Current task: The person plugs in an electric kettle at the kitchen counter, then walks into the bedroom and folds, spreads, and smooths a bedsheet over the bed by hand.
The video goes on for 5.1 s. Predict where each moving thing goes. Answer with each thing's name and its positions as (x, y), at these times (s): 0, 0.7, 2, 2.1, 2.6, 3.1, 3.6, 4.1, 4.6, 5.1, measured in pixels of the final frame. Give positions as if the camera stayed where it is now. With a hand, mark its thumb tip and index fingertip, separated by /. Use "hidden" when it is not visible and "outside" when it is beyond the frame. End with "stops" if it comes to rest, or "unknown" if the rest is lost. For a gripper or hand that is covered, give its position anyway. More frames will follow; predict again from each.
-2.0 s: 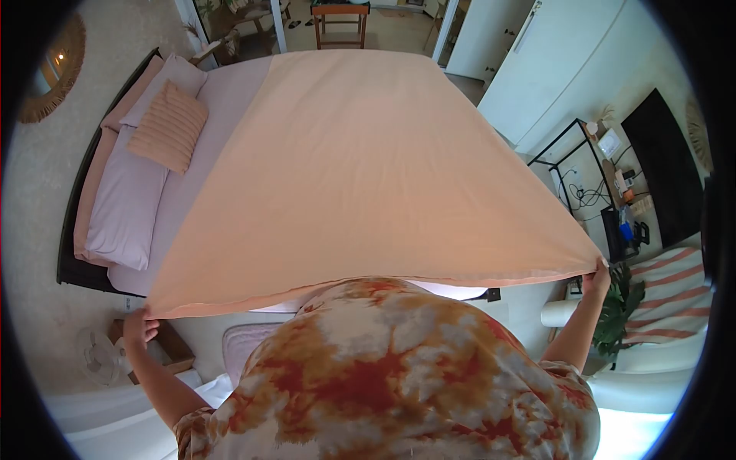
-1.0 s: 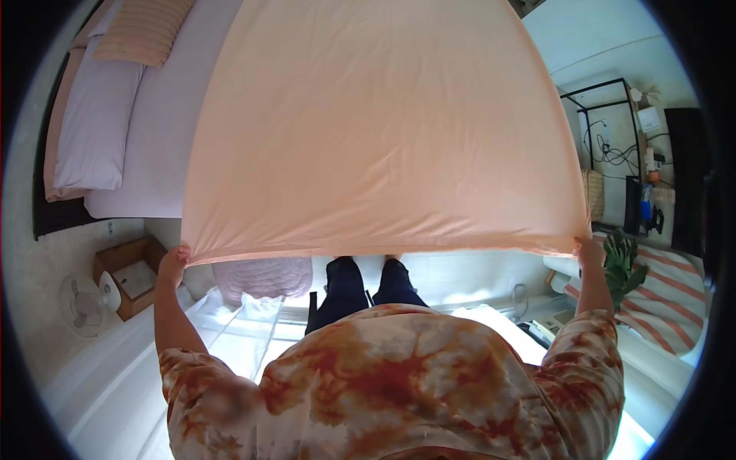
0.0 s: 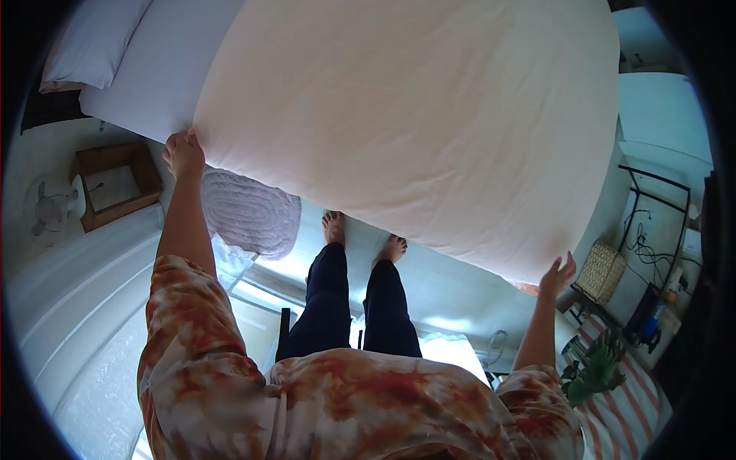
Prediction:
peach bedsheet: (420, 109) (384, 103) (373, 108) (371, 106) (358, 105) (351, 113) (352, 117) (355, 116) (358, 119) (340, 128)
left hand: (192, 128)/(186, 129) (194, 124)/(190, 123) (194, 141)/(191, 142) (182, 146)/(176, 143) (230, 122)/(231, 103) stops
right hand: (560, 255)/(570, 249) (540, 228)/(551, 222) (276, 280)/(292, 274) (275, 241)/(277, 237) (280, 183)/(274, 173) (269, 289)/(271, 270) (271, 267)/(272, 246) (279, 232)/(267, 215) (284, 182)/(279, 171) (265, 280)/(273, 277)

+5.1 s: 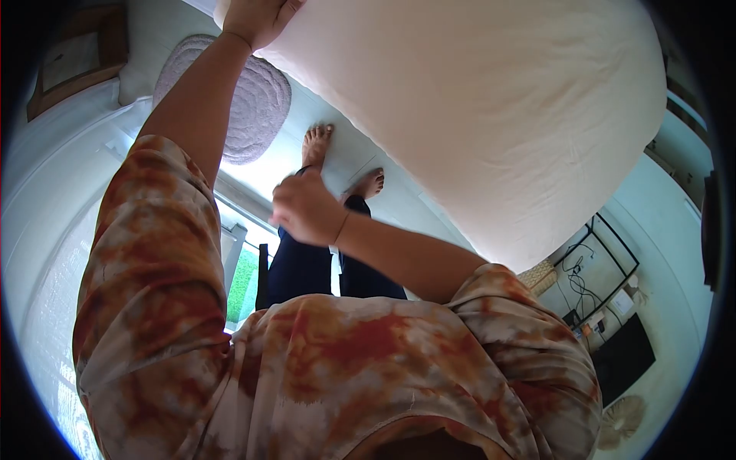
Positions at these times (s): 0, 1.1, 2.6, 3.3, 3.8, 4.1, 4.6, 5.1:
peach bedsheet: (477, 86) (519, 119) (586, 30) (577, 47) (595, 95) (591, 117) (605, 107) (582, 85)
right hand: (273, 218)/(287, 216) (536, 223)/(550, 220) (579, 57)/(585, 50) (590, 70)/(594, 62) (605, 124)/(609, 125) (583, 164)/(590, 156) (640, 117)/(645, 124) (625, 116)/(631, 116)

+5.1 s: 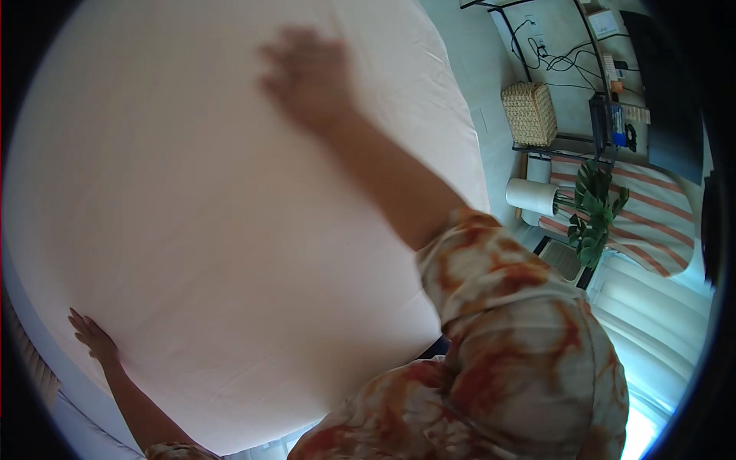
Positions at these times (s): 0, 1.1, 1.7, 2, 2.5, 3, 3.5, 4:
peach bedsheet: (230, 207) (381, 212) (360, 228) (379, 269) (152, 140) stops
left hand: (86, 312)/(70, 307) (421, 334)/(420, 309) (451, 347)/(463, 330) (451, 354)/(462, 337) (480, 357)/(487, 338) (510, 278)/(499, 262) (500, 228)/(483, 215) outside
right hand: (264, 79)/(266, 49) (481, 178)/(488, 160) (494, 264)/(499, 252) (503, 275)/(498, 274) (524, 292)/(522, 287) (586, 214)/(582, 211) (584, 138)/(577, 136) (587, 56)/(581, 57)

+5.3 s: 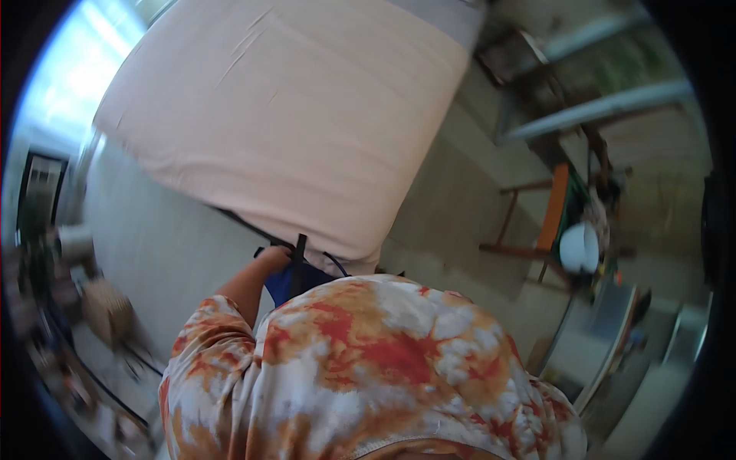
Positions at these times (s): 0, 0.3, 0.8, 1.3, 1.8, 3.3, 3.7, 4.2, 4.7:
peach bedsheet: (293, 115) (293, 115) (304, 154) (297, 163) (292, 104) (376, 38) (391, 27) (365, 10) (322, 44)
left hand: (289, 259)/(290, 252) (315, 284)/(305, 271) (332, 272)/(328, 274) (357, 301)/(355, 296) (347, 267)/(326, 251) (429, 97)/(415, 77) (449, 74)/(440, 60) (438, 56)/(433, 49) (367, 49)/(357, 41)
right hand: (445, 290)/(442, 289) (461, 256)/(458, 257) (384, 250)/(387, 238) (365, 245)/(355, 230) (363, 228)/(354, 211) (463, 47)/(467, 49) (468, 45)/(474, 48) (438, 35)/(433, 26) (377, 15)/(372, 7)

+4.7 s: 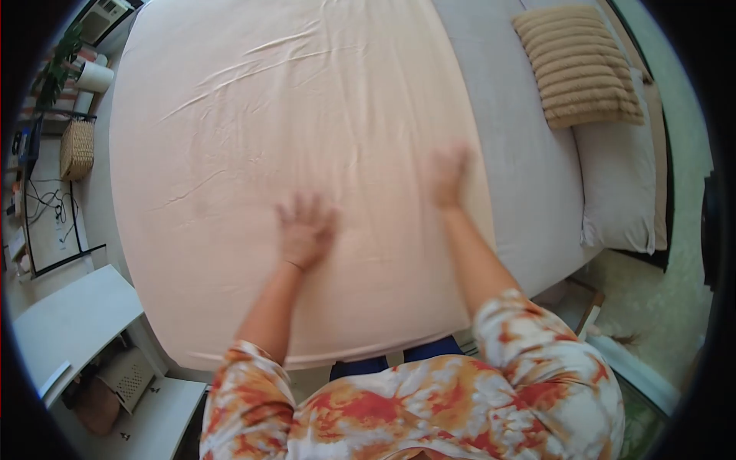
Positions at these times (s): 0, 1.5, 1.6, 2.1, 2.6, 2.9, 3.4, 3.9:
peach bedsheet: (299, 161) (336, 135) (339, 145) (360, 199) (356, 246) (350, 258) (341, 286) (297, 295)
left hand: (331, 231)/(333, 205) (465, 232)/(474, 203) (468, 233)/(478, 207) (399, 243)/(408, 219) (433, 335)/(451, 328) (382, 271)/(382, 249) (389, 358)/(399, 354) (323, 381)/(313, 368)
right hand: (433, 175)/(444, 153) (418, 21)/(429, 8) (379, 36)/(378, 17) (456, 235)/(436, 226) (474, 300)/(466, 296) (410, 248)/(396, 230) (436, 365)/(427, 362) (356, 374)/(339, 373)

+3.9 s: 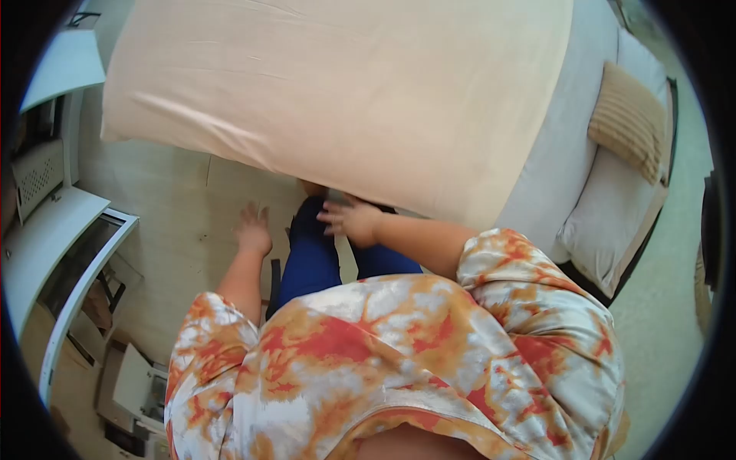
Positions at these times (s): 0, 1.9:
left hand: (275, 220)/(271, 197) (256, 307)/(259, 301)
right hand: (339, 215)/(319, 204) (154, 131)/(140, 107)

